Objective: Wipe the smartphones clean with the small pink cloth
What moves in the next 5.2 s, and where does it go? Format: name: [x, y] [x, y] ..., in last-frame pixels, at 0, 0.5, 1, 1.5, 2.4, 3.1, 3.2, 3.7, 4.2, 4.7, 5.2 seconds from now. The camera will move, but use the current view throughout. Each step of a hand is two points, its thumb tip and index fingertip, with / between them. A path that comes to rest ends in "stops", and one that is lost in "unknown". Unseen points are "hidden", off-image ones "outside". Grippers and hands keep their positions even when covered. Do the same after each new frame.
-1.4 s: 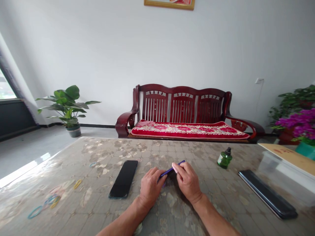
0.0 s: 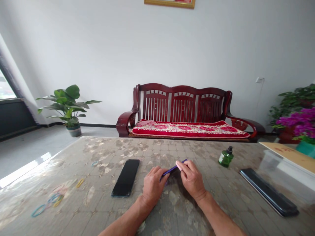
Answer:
small pink cloth: [179, 165] [175, 168] [176, 167] [178, 166] [173, 169] [177, 164] [178, 165] [181, 162] [183, 159] [184, 166] [185, 167]
left hand: [168, 174]/[169, 173] [168, 174]/[169, 172] [168, 174]/[169, 173] [168, 173]/[169, 173] [167, 173]/[168, 172] [166, 173]/[167, 173] [166, 174]/[166, 173] [165, 172]/[166, 172] [163, 170]/[164, 170] [162, 169]/[163, 170] [161, 168]/[161, 169]
right hand: [184, 168]/[176, 162] [181, 170]/[172, 164] [182, 170]/[173, 164] [184, 168]/[176, 162] [179, 170]/[171, 165] [183, 166]/[175, 161] [182, 167]/[175, 162] [185, 164]/[178, 159] [185, 162]/[180, 156] [187, 168]/[182, 169] [186, 166]/[183, 170]

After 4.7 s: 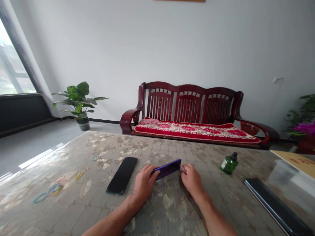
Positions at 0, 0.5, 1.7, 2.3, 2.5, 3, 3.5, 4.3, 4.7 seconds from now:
blue-purple smartphone: [166, 170] [166, 170] [167, 178] [169, 180] [170, 181] [174, 185] [174, 187] [174, 190] [174, 190]
small pink cloth: [182, 169] [183, 170] [176, 164] [176, 164] [176, 165] [175, 167] [173, 179] [171, 176] [173, 173]
left hand: [158, 170]/[159, 171] [157, 169]/[158, 169] [162, 197]/[168, 177] [165, 200]/[170, 180] [166, 201]/[170, 181] [172, 209]/[173, 192] [173, 209]/[174, 190] [167, 190]/[171, 182] [165, 180]/[173, 167]
right hand: [185, 171]/[180, 172] [185, 169]/[181, 173] [180, 167]/[174, 163] [180, 167]/[173, 164] [179, 167]/[173, 164] [178, 169]/[171, 165] [180, 180]/[172, 180] [172, 176]/[169, 173] [174, 172]/[170, 169]

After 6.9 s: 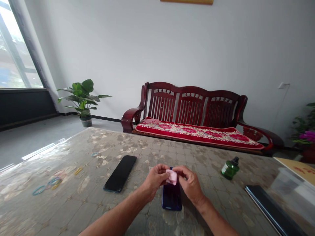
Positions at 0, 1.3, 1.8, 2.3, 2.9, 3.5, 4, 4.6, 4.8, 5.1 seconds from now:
small pink cloth: [172, 177] [169, 174] [169, 183] [167, 177] [173, 184] [172, 183] [172, 182] [172, 188] [170, 176] [166, 170]
left hand: [174, 173]/[169, 170] [170, 211]/[172, 199] [171, 211]/[173, 199] [169, 207]/[172, 200] [168, 207]/[171, 201] [167, 206]/[171, 201] [167, 206]/[171, 201] [167, 205]/[169, 206] stops
right hand: [177, 173]/[173, 171] [174, 177]/[164, 174] [174, 185]/[164, 182] [172, 180]/[162, 178] [178, 185]/[167, 183] [176, 184]/[167, 184] [176, 182]/[169, 185] [176, 189]/[169, 191] [174, 177]/[168, 180] [169, 171]/[164, 175]

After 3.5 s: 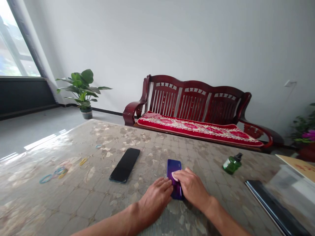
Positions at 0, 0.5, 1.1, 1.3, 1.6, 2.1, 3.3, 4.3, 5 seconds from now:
small pink cloth: [175, 176] [175, 175] [175, 180] [174, 169] [169, 163] [172, 166] [176, 183] [180, 174] [176, 173]
left hand: [171, 197]/[175, 192] [171, 197]/[175, 193] [171, 196]/[173, 197] [170, 197]/[173, 198] [170, 197]/[172, 198] [170, 196]/[173, 199] [166, 176]/[182, 174] [163, 185]/[162, 171] [173, 192]/[167, 176]
right hand: [180, 177]/[171, 177] [179, 175]/[173, 177] [180, 181]/[172, 183] [178, 171]/[172, 173] [172, 164]/[168, 168] [175, 168]/[170, 172] [184, 189]/[178, 191] [186, 180]/[176, 178] [183, 178]/[174, 175]

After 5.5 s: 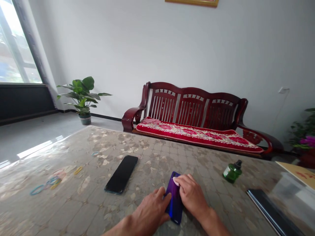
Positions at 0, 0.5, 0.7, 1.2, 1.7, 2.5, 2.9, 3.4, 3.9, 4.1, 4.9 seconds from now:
blue-purple smartphone: [174, 197] [176, 197] [176, 197] [176, 196] [176, 194] [175, 193] [175, 192] [173, 190] [171, 187] [171, 185] [165, 179]
small pink cloth: [176, 181] [177, 181] [179, 173] [174, 175] [176, 178] [179, 178] [177, 169] [182, 182] [181, 198] [182, 196] [183, 186]
left hand: [169, 216]/[171, 202] [170, 215]/[172, 203] [171, 216]/[172, 206] [172, 215]/[172, 206] [172, 214]/[172, 203] [170, 211]/[170, 201] [169, 209]/[169, 201] [167, 212]/[167, 209] [178, 220]/[172, 193] [177, 212]/[172, 190] [158, 200]/[165, 185]
right hand: [184, 185]/[173, 180] [185, 186]/[173, 180] [185, 176]/[175, 173] [180, 179]/[170, 177] [181, 180]/[172, 180] [187, 179]/[176, 177] [183, 170]/[175, 170] [186, 183]/[178, 181] [184, 198]/[177, 198] [183, 198]/[178, 197] [187, 189]/[181, 182]

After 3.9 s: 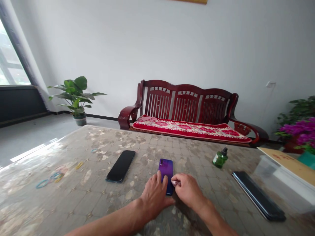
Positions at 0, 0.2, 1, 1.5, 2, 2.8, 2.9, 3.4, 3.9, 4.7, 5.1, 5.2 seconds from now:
blue-purple smartphone: [166, 175] [166, 174] [160, 168] [161, 170] [160, 166] [160, 165] [161, 165] [160, 168] [162, 173] [165, 175] stops
small pink cloth: [175, 183] [176, 181] [176, 172] [167, 161] [158, 163] [171, 152] [173, 152] [172, 156] [169, 159] [170, 161] [167, 166] [166, 168]
left hand: [172, 201]/[167, 180] [171, 195]/[167, 177] [154, 186]/[160, 174] [150, 181]/[156, 177] [149, 176]/[154, 176] [148, 174]/[152, 173] [149, 175]/[153, 173] [149, 173]/[154, 166] [152, 188]/[158, 171] [156, 188]/[162, 181] [160, 190]/[165, 184] [161, 189]/[166, 185]
right hand: [177, 182]/[171, 183] [176, 182]/[172, 182] [179, 174]/[174, 169] [168, 167]/[161, 161] [161, 169]/[154, 163] [175, 156]/[169, 150] [175, 155]/[171, 150] [172, 157]/[169, 154] [172, 161]/[167, 156] [176, 165]/[167, 162] [170, 166]/[163, 168] [169, 168]/[163, 170]

